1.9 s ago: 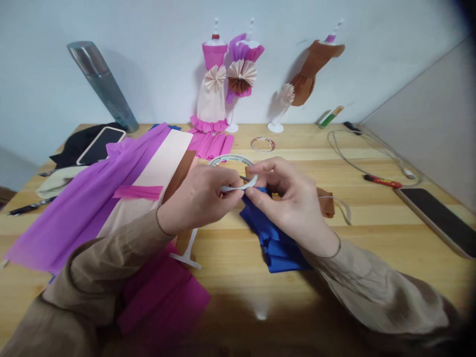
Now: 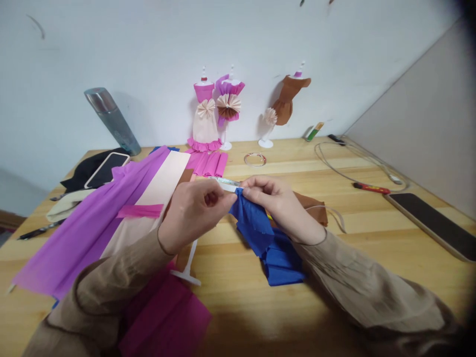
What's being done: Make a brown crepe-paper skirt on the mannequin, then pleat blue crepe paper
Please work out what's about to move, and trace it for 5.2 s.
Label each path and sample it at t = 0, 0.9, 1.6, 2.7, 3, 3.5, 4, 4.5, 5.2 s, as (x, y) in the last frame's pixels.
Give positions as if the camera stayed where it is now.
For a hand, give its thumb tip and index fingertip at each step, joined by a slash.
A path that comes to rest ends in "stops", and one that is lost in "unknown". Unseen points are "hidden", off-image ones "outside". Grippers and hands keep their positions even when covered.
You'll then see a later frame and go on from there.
blue crepe paper strip: (265, 233) (264, 244) (264, 242) (264, 239) (264, 241) (264, 239) (263, 234) (264, 241) (262, 240)
left hand: (234, 198)/(226, 202) (225, 203)/(218, 216) (229, 202)/(225, 216) (232, 207)/(227, 222) (227, 204)/(224, 218) (227, 203)/(224, 218) (229, 200)/(219, 215) (228, 198)/(222, 210) (231, 201)/(224, 213)
right hand: (239, 192)/(241, 194) (238, 207)/(228, 182) (241, 198)/(243, 205) (240, 201)/(242, 209) (239, 200)/(241, 207) (238, 201)/(241, 208) (243, 194)/(249, 198) (240, 201)/(246, 205) (242, 200)/(237, 203)

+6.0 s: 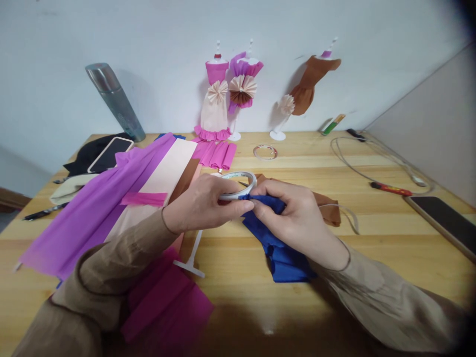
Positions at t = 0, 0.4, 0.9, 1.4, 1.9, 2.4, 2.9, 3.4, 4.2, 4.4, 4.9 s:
blue crepe paper strip: (275, 243) (274, 243) (272, 243) (273, 241) (272, 240) (271, 237) (271, 240) (271, 238) (269, 231) (271, 234) (271, 235)
left hand: (250, 204)/(228, 214) (232, 197)/(223, 207) (231, 194)/(224, 203) (234, 194)/(226, 206) (236, 193)/(225, 205) (242, 195)/(228, 208) (244, 208)/(238, 217) (245, 200)/(235, 213) (244, 195)/(233, 209) stops
right hand: (251, 201)/(252, 211) (251, 202)/(249, 210) (251, 201)/(247, 207) (254, 195)/(254, 199) (252, 196)/(253, 202) (245, 197)/(257, 200) (240, 207)/(264, 204) (243, 198)/(263, 201) (252, 195)/(258, 200) stops

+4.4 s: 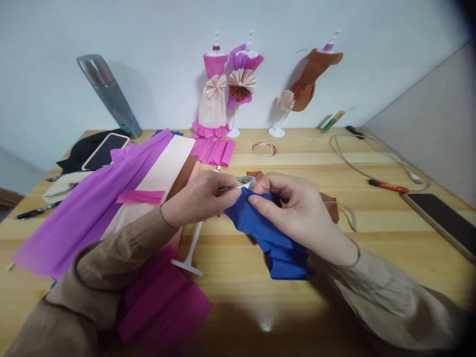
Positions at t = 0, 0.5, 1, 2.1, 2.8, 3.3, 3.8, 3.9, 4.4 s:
left hand: (240, 192)/(230, 206) (242, 192)/(230, 205) (249, 205)/(232, 214) (242, 195)/(239, 207) (243, 195)/(236, 208) (244, 195)/(237, 210) (243, 197)/(228, 211) (244, 199)/(229, 212) (240, 190)/(231, 205)
right hand: (250, 196)/(256, 202) (251, 193)/(257, 199) (246, 199)/(267, 197) (251, 197)/(252, 204) (251, 193)/(259, 196) (250, 194)/(262, 197) stops

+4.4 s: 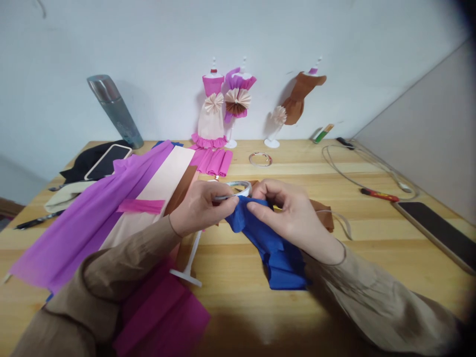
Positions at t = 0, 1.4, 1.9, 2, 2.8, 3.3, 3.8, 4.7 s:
white tape roll: (235, 189) (235, 188) (236, 196) (237, 197) (238, 201) (232, 202) (238, 197) (237, 198)
blue crepe paper strip: (269, 240) (270, 241) (271, 245) (271, 244) (273, 249) (273, 252) (270, 246) (270, 249)
left hand: (238, 200)/(229, 214) (245, 205)/(226, 217) (247, 215)/(227, 222) (247, 210)/(229, 222) (243, 220)/(223, 224) (241, 232)/(224, 228) (246, 222)/(230, 226) (253, 222)/(226, 225)
right hand: (248, 202)/(260, 209) (246, 203)/(253, 210) (244, 208)/(259, 211) (243, 207)/(261, 211) (247, 216)/(256, 220) (244, 217)/(256, 225) (253, 210)/(259, 219) (252, 215)/(257, 223)

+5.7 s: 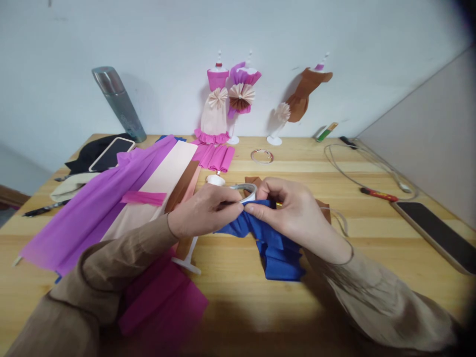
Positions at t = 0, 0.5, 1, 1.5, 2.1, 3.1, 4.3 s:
blue crepe paper strip: (267, 237) (268, 240) (268, 235) (270, 236) (270, 234) (269, 234) (264, 219)
left hand: (245, 207)/(233, 221) (233, 203)/(222, 212) (237, 202)/(223, 211) (238, 203)/(225, 213) (240, 205)/(228, 217) (239, 202)/(225, 212) (239, 195)/(228, 208)
right hand: (246, 203)/(264, 207) (250, 207)/(251, 215) (253, 204)/(255, 211) (252, 202)/(256, 208) (250, 202)/(263, 208) (251, 204)/(253, 211) (260, 187)/(266, 190)

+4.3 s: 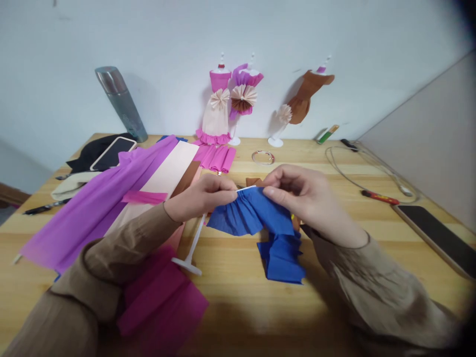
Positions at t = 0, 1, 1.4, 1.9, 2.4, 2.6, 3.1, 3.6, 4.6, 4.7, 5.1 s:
white tape roll: (242, 187) (239, 195) (237, 198) (234, 197) (215, 180) (225, 180) (252, 148) (224, 154) (222, 172) (231, 177) (238, 176)
blue crepe paper strip: (266, 220) (243, 214) (259, 230) (252, 228) (261, 227) (262, 247) (280, 236) (259, 248) (279, 236) (278, 231) (275, 221)
left hand: (241, 196)/(230, 208) (238, 196)/(221, 204) (236, 206)/(230, 216) (225, 209)/(226, 216) (215, 195)/(211, 210) (224, 192)/(226, 206) (242, 168)/(243, 176) (227, 174)/(222, 189) (226, 190)/(228, 204) (233, 191)/(234, 206) (261, 190)/(249, 200)
right hand: (262, 189)/(268, 191) (241, 236)/(244, 225) (263, 178)/(263, 189) (257, 181)/(241, 185) (255, 214)/(261, 218) (260, 239)/(278, 252) (286, 178)/(294, 179) (244, 185)/(245, 170) (246, 192)/(248, 201) (248, 190)/(254, 199) (254, 183)/(257, 193)

